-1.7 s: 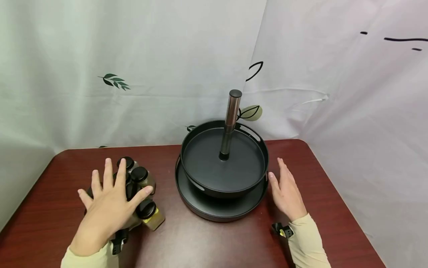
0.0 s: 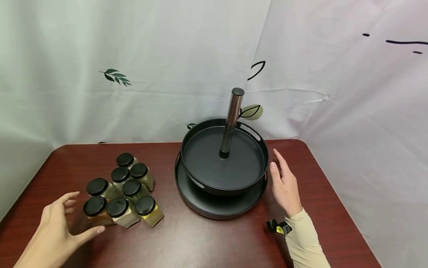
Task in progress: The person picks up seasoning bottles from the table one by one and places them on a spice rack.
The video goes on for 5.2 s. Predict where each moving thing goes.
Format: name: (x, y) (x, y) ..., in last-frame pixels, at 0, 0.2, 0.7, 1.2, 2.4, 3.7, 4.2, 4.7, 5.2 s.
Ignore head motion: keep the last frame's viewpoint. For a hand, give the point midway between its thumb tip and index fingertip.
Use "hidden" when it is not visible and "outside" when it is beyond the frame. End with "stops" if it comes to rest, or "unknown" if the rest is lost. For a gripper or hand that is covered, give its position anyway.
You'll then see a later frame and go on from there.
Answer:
orange spice jar with black lid: (98, 211) (98, 211) (98, 211) (98, 211) (90, 210) (70, 201) (73, 197) (81, 189) (93, 177)
left hand: (82, 211) (87, 214) (93, 212) (90, 212) (86, 213) (66, 200) (70, 195) (74, 189) (88, 178)
right hand: (271, 157) (272, 156) (267, 153) stops

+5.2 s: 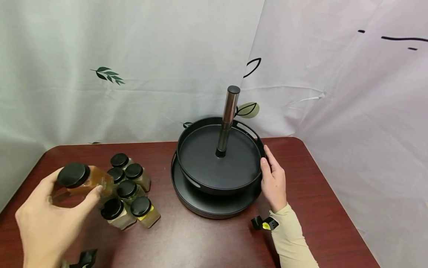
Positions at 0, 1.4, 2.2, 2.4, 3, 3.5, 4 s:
orange spice jar with black lid: (86, 179) (127, 147) (156, 132) (162, 131) (180, 132) (185, 135) (185, 137)
left hand: (81, 180) (123, 145) (152, 131) (158, 131) (177, 130) (183, 134) (183, 137)

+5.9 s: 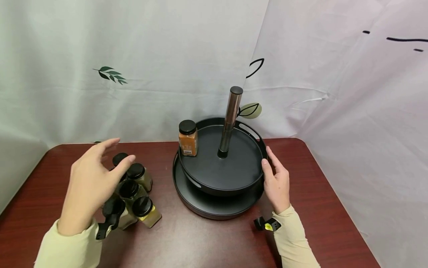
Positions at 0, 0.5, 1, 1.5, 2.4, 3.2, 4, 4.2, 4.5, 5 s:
beige spice jar with black lid: (97, 191) (97, 191) (97, 191) (97, 191) (102, 189) (101, 188) (97, 187) (94, 185) (91, 183) (88, 179)
left hand: (120, 147) (95, 164) (93, 177) (97, 186) (97, 192) (98, 193) (93, 190) (89, 187) (83, 183) (77, 180)

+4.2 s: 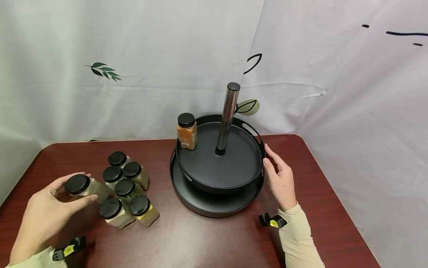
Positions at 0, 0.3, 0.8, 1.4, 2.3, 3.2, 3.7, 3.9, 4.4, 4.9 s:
beige spice jar with black lid: (86, 188) (82, 185) (77, 181) (81, 174) (118, 153) (153, 145) (170, 143) (176, 143) (186, 147) (190, 151)
left hand: (84, 187) (78, 183) (71, 180) (76, 171) (115, 153) (153, 143) (171, 141) (176, 142) (187, 146) (190, 150)

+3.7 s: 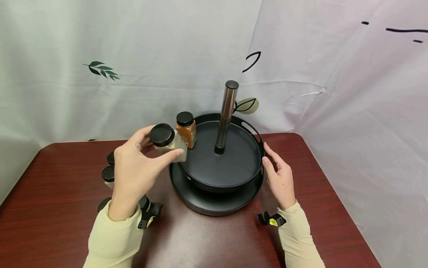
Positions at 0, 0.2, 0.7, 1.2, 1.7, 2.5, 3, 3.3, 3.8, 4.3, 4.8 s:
beige spice jar with black lid: (169, 142) (174, 142) (184, 146) (188, 150) stops
left hand: (169, 141) (174, 141) (185, 145) (189, 149) (189, 150) (180, 145) (147, 149) (124, 149) (108, 163) (105, 190) (105, 199)

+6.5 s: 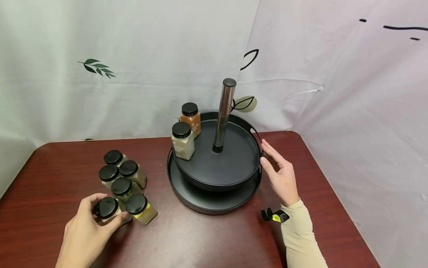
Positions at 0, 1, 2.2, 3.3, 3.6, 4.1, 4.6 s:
white spice jar with black lid: (112, 211) (112, 211) (95, 203) (102, 177) (115, 166) (143, 153) (167, 147)
left hand: (109, 208) (108, 210) (92, 200) (98, 172) (110, 163) (142, 148) (167, 144)

